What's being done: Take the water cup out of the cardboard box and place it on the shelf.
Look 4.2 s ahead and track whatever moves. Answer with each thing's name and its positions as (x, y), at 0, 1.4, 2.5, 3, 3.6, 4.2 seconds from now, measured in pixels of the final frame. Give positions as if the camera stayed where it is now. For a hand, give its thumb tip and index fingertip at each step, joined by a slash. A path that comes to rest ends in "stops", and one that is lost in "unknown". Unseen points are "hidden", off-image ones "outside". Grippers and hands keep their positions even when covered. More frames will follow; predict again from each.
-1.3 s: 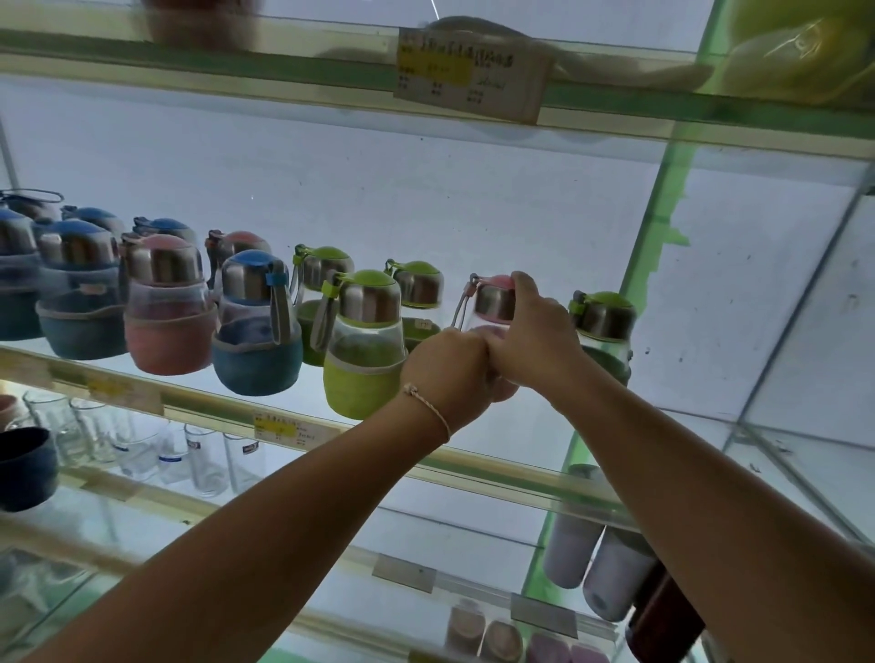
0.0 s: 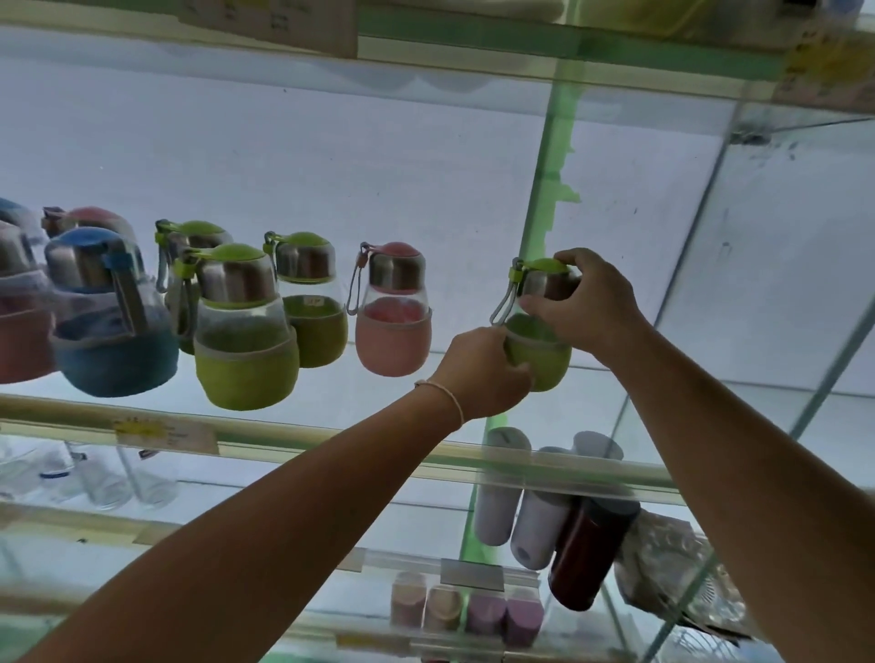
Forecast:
green-sleeved glass bottle: (539, 325) (513, 344) (513, 344) (513, 344) (513, 344) (531, 326)
green-sleeved glass bottle: (242, 328) (263, 329) (456, 337) (464, 328) (459, 315) (461, 308)
left hand: (525, 359)/(513, 345) (283, 355)/(235, 288) (476, 356)/(431, 306) (483, 344)/(445, 297) (478, 331)/(443, 290) (486, 347)/(450, 276)
right hand: (519, 300)/(556, 258) (202, 285)/(243, 240) (430, 287)/(459, 252) (441, 286)/(475, 255) (445, 277)/(471, 248) (517, 287)/(543, 252)

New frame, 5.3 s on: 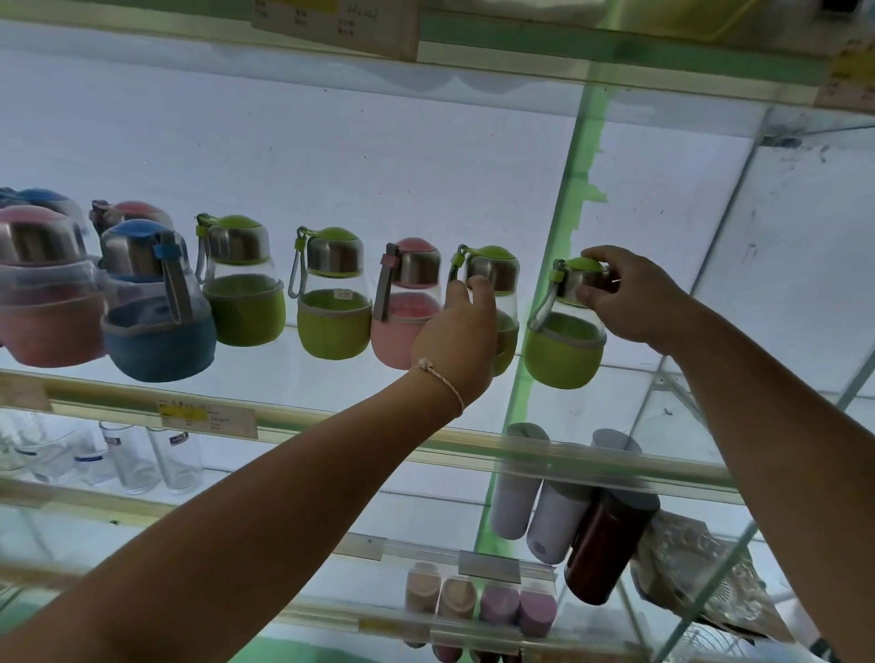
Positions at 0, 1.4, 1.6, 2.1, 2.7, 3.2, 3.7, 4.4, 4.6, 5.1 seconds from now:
pink-sleeved glass bottle: (407, 303) (397, 305) (394, 305) (380, 299) (376, 295) (369, 302) stops
green-sleeved glass bottle: (570, 325) (555, 291) stops
green-sleeved glass bottle with sticker: (332, 294) (327, 293) (321, 295) (281, 309) (300, 316) (361, 331) (463, 346) (579, 356) (586, 356) (578, 355)
left hand: (479, 343)/(474, 274) (373, 312)/(314, 265) (361, 311)/(307, 268) (333, 328)/(277, 276) (342, 340)/(295, 286) (405, 360)/(349, 299) (503, 382)/(442, 330) (612, 396)/(546, 328) (625, 398)/(554, 325) (615, 401)/(537, 305)
right hand: (575, 289)/(579, 253) (395, 273)/(394, 242) (390, 268)/(391, 242) (357, 256)/(352, 234) (344, 255)/(346, 233) (365, 216)/(371, 244) (438, 301)/(460, 264) (556, 308)/(569, 277) (565, 309)/(579, 281) (562, 307)/(583, 269)

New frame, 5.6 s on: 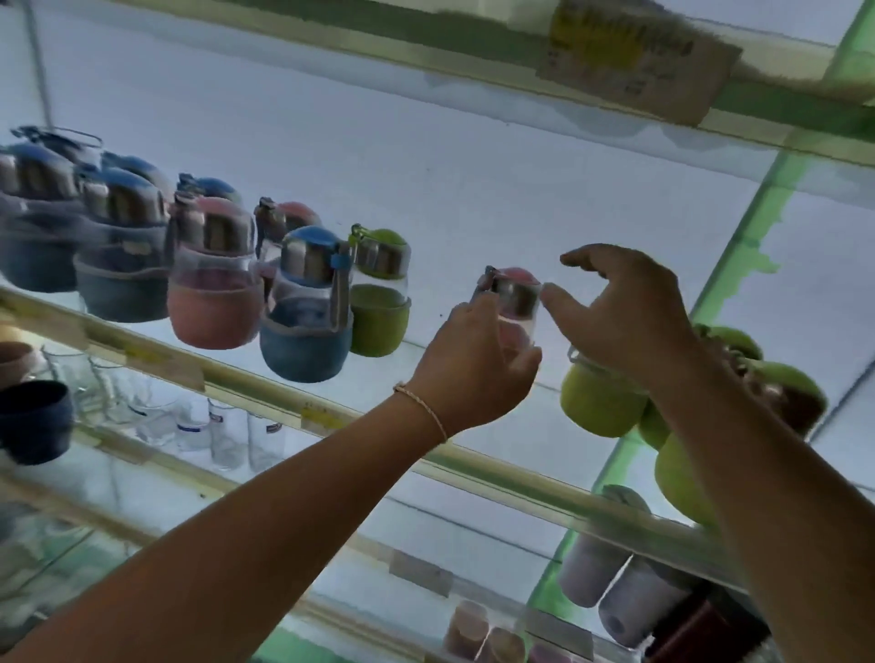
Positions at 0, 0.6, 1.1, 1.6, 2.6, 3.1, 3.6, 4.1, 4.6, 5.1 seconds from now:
green-sleeved glass bottle: (379, 293) (379, 282) (394, 292) (416, 318) (602, 401) (633, 407) (640, 408) stops
left hand: (540, 344)/(506, 304) (419, 328)/(396, 291) (414, 339)/(398, 300) (431, 328)/(391, 293) (645, 428)/(574, 374) (664, 431)/(592, 386) (679, 452)/(599, 391) (678, 450)/(599, 396) (674, 454)/(605, 393) (663, 449)/(606, 386)
right hand: (541, 282)/(560, 254) (352, 252)/(373, 220) (362, 264)/(385, 245) (382, 279)/(404, 258) (582, 353)/(597, 309) (614, 369)/(624, 323) (744, 364)/(728, 353) (743, 360)/(721, 360) (741, 362)/(723, 359) (720, 380)/(710, 357)

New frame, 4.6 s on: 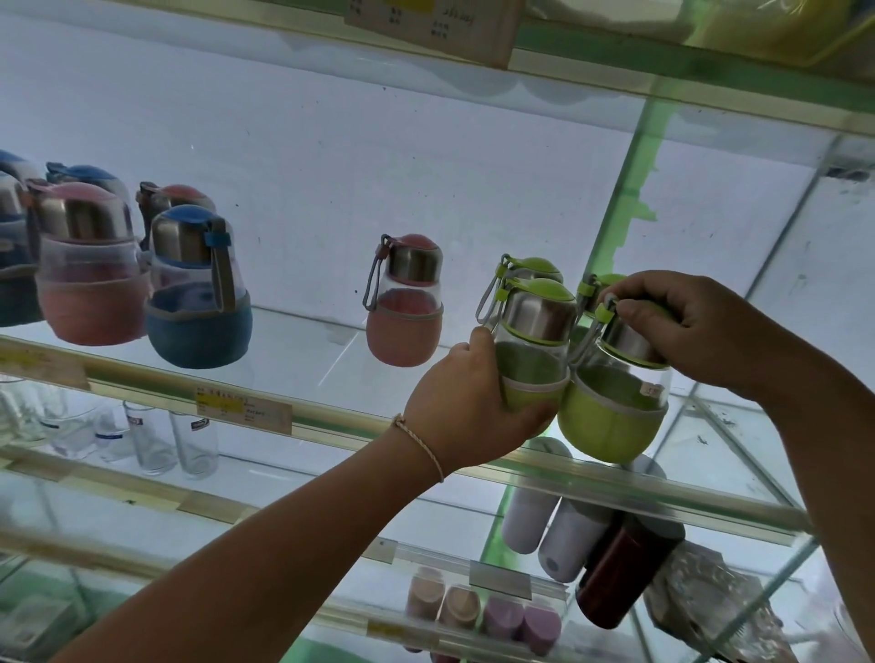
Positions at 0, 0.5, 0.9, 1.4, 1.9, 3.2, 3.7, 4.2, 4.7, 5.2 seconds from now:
pink-sleeved glass bottle: (407, 301) (407, 301) (407, 301) (407, 301) (407, 301) (414, 302) (374, 279) stops
green-sleeved glass bottle with sticker: (619, 381) (620, 380) (619, 378) (617, 379) (599, 421) stops
green-sleeved glass bottle: (532, 353) (529, 354) (533, 357) (532, 359) (502, 344) stops
blue-sleeved glass bottle: (197, 287) (197, 287) (197, 287) (197, 287) (197, 287) (197, 287) (197, 287) (213, 280) (257, 267) (267, 268)
left hand: (560, 396)/(502, 348) (551, 393)/(503, 341) (556, 398)/(506, 340) (556, 404)/(507, 339) (452, 338)/(414, 344) (419, 327)/(398, 309) (245, 254)/(229, 263) (212, 283)/(189, 283) (250, 276)/(223, 273) (257, 277)/(232, 272)
right hand: (617, 304)/(601, 304) (600, 323)/(590, 303) (600, 324)/(592, 298) (593, 322)/(593, 287) (448, 259)/(460, 223) (395, 260)/(423, 241) (188, 199)/(232, 180) (167, 255)/(208, 208) (227, 253)/(247, 207) (238, 254)/(255, 204)

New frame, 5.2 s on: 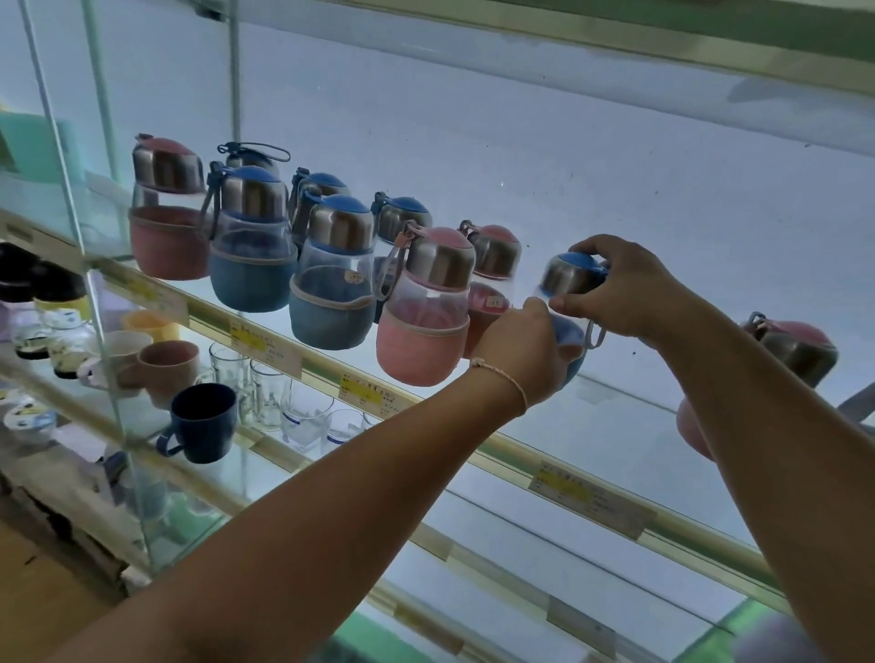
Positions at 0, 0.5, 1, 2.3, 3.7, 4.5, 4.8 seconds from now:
pink-sleeved glass bottle: (779, 369) (779, 369) (779, 369) (779, 369) (779, 369) (752, 377) (758, 381)
pink-sleeved glass bottle: (427, 308) (427, 308) (435, 305) (732, 425) (839, 471) (772, 447) (772, 447)
left hand: (575, 336)/(535, 323) (482, 291)/(465, 298) (455, 313)/(416, 303) (797, 464)/(698, 402) (860, 470)/(737, 419) (709, 417)/(709, 398) (716, 416)/(693, 389)
right hand: (552, 307)/(569, 253) (472, 233)/(505, 195) (406, 270)/(431, 230) (752, 395)/(755, 341) outside (801, 337)/(802, 330) (808, 338)/(806, 319)

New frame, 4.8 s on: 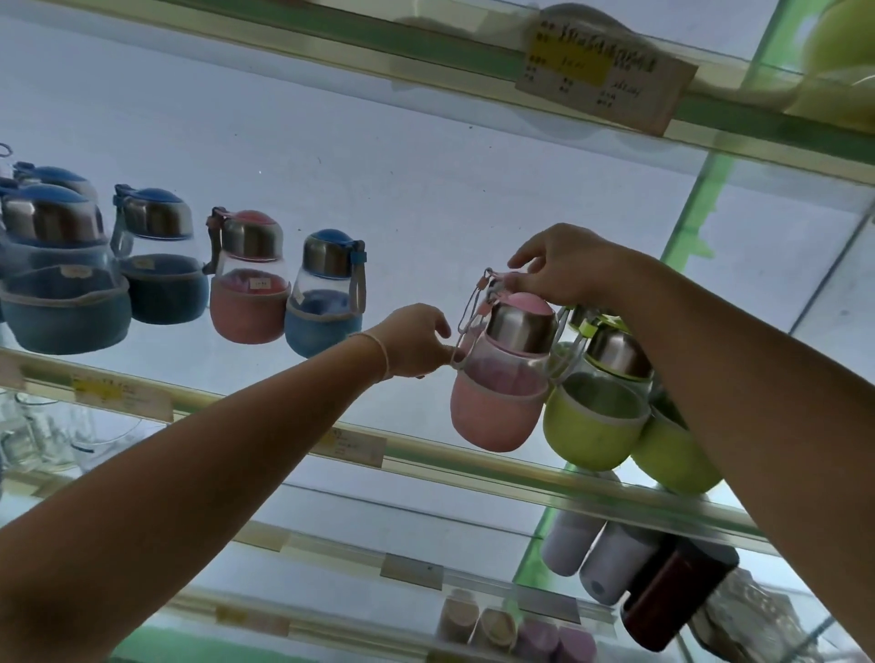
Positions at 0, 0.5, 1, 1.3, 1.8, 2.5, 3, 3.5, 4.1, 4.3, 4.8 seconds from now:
pink-sleeved glass bottle: (485, 321) hidden hidden hidden hidden (453, 318) stops
blue-sleeved glass bottle: (327, 294) (327, 294) (327, 294) (327, 294) (327, 294) (327, 294) (327, 294) (324, 298) (322, 295) (312, 291) (288, 277)
pink-sleeved glass bottle: (503, 373) (504, 374) (515, 376) (517, 372) (520, 379) (485, 373) (485, 373) (485, 373) (485, 373) (485, 373) hidden
pink-sleeved glass bottle with sticker: (249, 278) (249, 278) (249, 278) (249, 278) (249, 278) (249, 278) (238, 266) (255, 276) (234, 294) (228, 296) (217, 302)
left hand: (459, 355)/(450, 338) (494, 411)/(492, 364) (503, 414)/(501, 367) (502, 409)/(494, 362) (498, 411)/(486, 365) (399, 343)/(383, 310) (250, 304)/(241, 286) (279, 312)/(242, 271) (256, 324)/(217, 280) (251, 323)/(210, 283) (235, 331)/(190, 285)
right hand: (497, 280)/(507, 267) (478, 312)/(484, 304) (493, 318)/(494, 302) (521, 297)/(515, 277) (517, 328)/(506, 299) (408, 275)/(418, 244) (313, 254)/(342, 218) (307, 276)/(334, 233) (305, 271)/(330, 228) (288, 270)/(312, 225) (246, 263)/(276, 219)

